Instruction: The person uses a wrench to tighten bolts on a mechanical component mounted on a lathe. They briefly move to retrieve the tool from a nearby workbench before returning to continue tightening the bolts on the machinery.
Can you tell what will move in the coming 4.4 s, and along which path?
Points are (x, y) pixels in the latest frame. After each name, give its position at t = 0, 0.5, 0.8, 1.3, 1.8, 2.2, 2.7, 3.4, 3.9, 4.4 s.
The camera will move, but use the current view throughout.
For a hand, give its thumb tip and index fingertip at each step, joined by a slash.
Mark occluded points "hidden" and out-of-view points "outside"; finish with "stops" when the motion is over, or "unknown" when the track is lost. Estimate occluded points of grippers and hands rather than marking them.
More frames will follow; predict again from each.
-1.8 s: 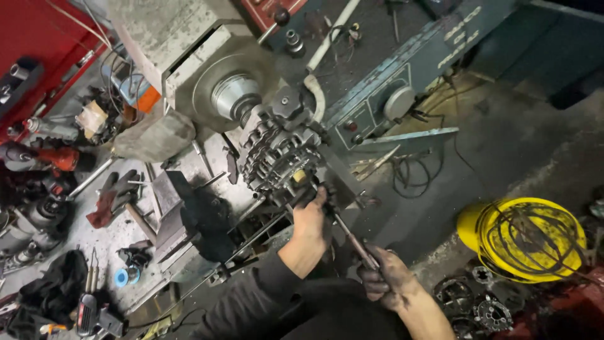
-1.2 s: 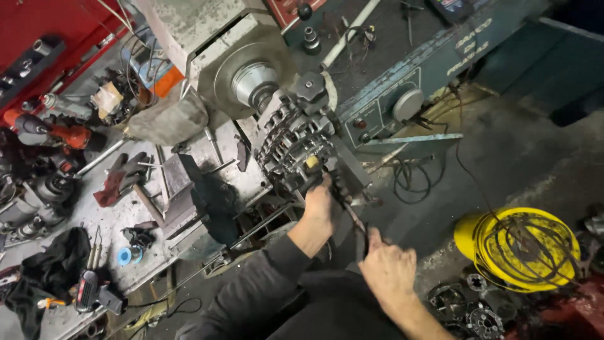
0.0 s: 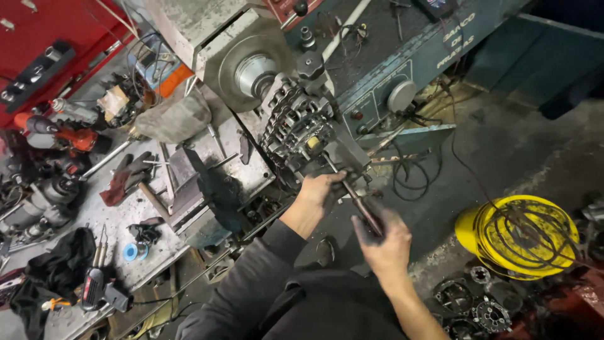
nut driver with reddish-brown handle: (355, 197) (350, 203) (350, 206) (344, 209) (347, 219) (354, 234) (374, 252) (366, 258) (348, 246) (334, 216)
left hand: (343, 172)/(340, 171) (336, 167)/(341, 169) (333, 161)/(335, 165) (327, 160)/(338, 159) (323, 174)/(326, 176) (314, 183)/(320, 181) (306, 201)/(301, 186) (319, 218)/(315, 193) (315, 215)/(311, 191) (308, 198)/(304, 187)
right hand: (361, 220)/(370, 203) (357, 229)/(364, 208) (358, 220)/(364, 219) (349, 229)/(354, 223) (357, 240)/(360, 235) (365, 254)/(366, 246) (386, 273)/(388, 266) (380, 280)/(383, 273) (374, 277)/(378, 267) (350, 240)/(354, 234)

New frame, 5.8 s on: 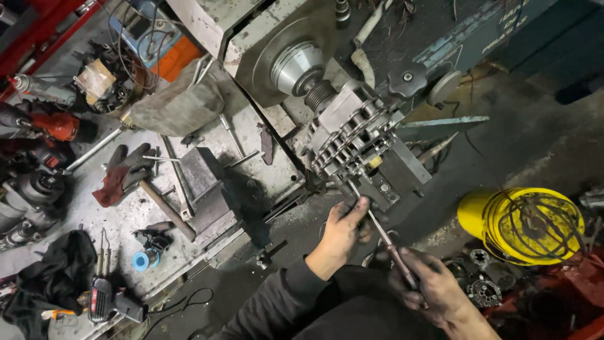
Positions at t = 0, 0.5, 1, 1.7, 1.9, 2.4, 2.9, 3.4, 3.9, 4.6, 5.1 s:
nut driver with reddish-brown handle: (384, 236) (394, 236) (399, 239) (398, 234) (394, 230) (379, 235) (404, 242) (394, 237) (381, 248) (332, 232) (344, 209)
left hand: (364, 199)/(361, 211) (359, 187)/(367, 196) (381, 216)/(377, 222) (388, 222)/(382, 223) (393, 221)/(392, 226) (377, 214)/(395, 211) (403, 224)/(396, 219) (401, 219)/(407, 205) (384, 245)/(400, 215) (338, 220)/(343, 211) (362, 185)/(354, 184)
right hand: (403, 255)/(395, 253) (412, 262)/(420, 245) (417, 275)/(418, 261) (408, 265)/(419, 240) (406, 278)/(411, 243) (426, 247)/(423, 239) (431, 283)/(428, 261) (440, 310)/(444, 284) (423, 269)/(414, 254) (391, 196)/(391, 190) (372, 164)/(374, 159)

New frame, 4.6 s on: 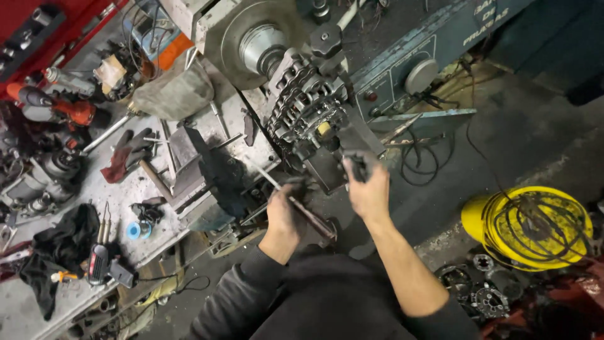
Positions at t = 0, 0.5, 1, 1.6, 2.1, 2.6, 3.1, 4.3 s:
nut driver with reddish-brown handle: (291, 198) (300, 176) (303, 173) (305, 175) (308, 185) (307, 201) (365, 196) (364, 184)
left hand: (296, 187)/(303, 180) (316, 154)/(311, 153) (315, 154)/(315, 154) (314, 157)/(307, 160) (317, 163)/(309, 166) (322, 188)/(321, 189) (339, 152)/(339, 148) (349, 155)/(347, 152)
right hand: (342, 164)/(343, 159) (335, 141)/(338, 137) (336, 140)/(344, 135) (336, 139)/(345, 139) (339, 138)/(351, 135) (352, 162)/(365, 156) (373, 226)/(376, 223) (379, 204)/(386, 204)

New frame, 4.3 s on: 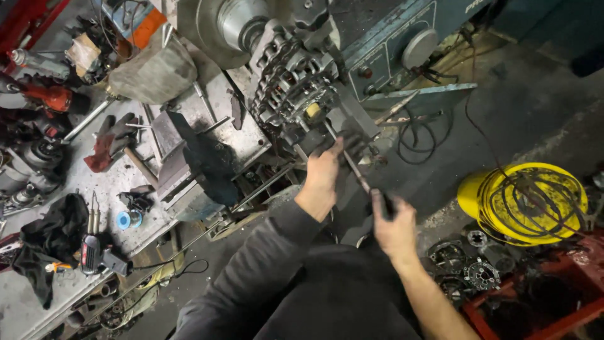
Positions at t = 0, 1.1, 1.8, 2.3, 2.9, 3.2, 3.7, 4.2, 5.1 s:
left hand: (342, 143)/(339, 140) (359, 161)/(354, 162) (344, 154)/(341, 153) (347, 156)/(338, 150) (341, 142)/(338, 141) (348, 139)/(350, 137) (342, 134)/(341, 132) (335, 128)/(341, 131) (338, 128)/(340, 133)
right hand: (375, 196)/(383, 195) (369, 210)/(383, 197) (377, 204)/(378, 195) (359, 220)/(375, 199) (369, 202)/(366, 201) (375, 201)/(373, 198) (374, 194)/(370, 196) (369, 189)/(384, 168) (368, 199)/(375, 201)

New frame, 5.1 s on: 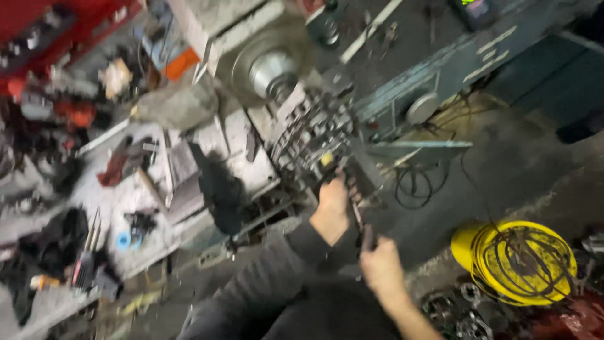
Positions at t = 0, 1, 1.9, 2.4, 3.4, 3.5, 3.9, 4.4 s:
left hand: (341, 165)/(343, 169) (353, 178)/(350, 176) (343, 186)/(343, 180) (345, 184)/(344, 178) (327, 184)/(325, 176) (325, 186)/(322, 177) (325, 183)/(317, 176) (323, 187)/(315, 174)
right hand: (365, 232)/(372, 234) (374, 247)/(383, 220) (368, 244)/(375, 228) (366, 242)/(373, 228) (369, 239)/(376, 228) (370, 238)/(376, 229) (369, 239)/(376, 229) (366, 243)/(369, 233)

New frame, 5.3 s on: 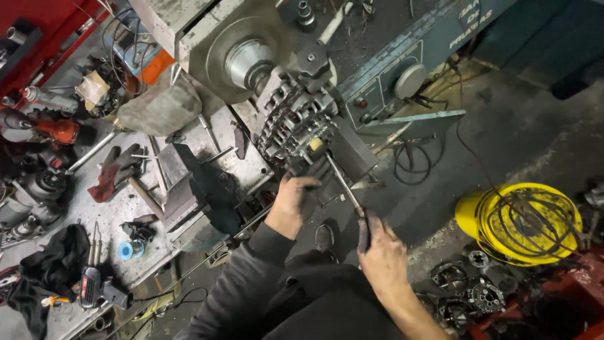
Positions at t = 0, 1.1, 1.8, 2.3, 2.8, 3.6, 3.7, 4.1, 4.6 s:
nut driver with reddish-brown handle: (353, 200) (352, 200) (352, 204) (350, 211) (337, 206) (337, 209) (337, 210) (348, 208) (340, 210)
left hand: (317, 181)/(311, 165) (343, 173)/(340, 170) (342, 169)/(346, 173) (336, 172)/(343, 178) (318, 172)/(330, 177) (317, 172)/(332, 177) (317, 172)/(332, 177) (320, 179)/(328, 172) (321, 181)/(323, 177)
right hand: (365, 220)/(370, 212) (363, 227)/(372, 226) (362, 227)/(363, 226) (368, 228)/(368, 229) (353, 235)/(363, 232) (352, 240)/(359, 230) (351, 239)/(359, 230) (380, 224)/(383, 224) (358, 238)/(366, 225)

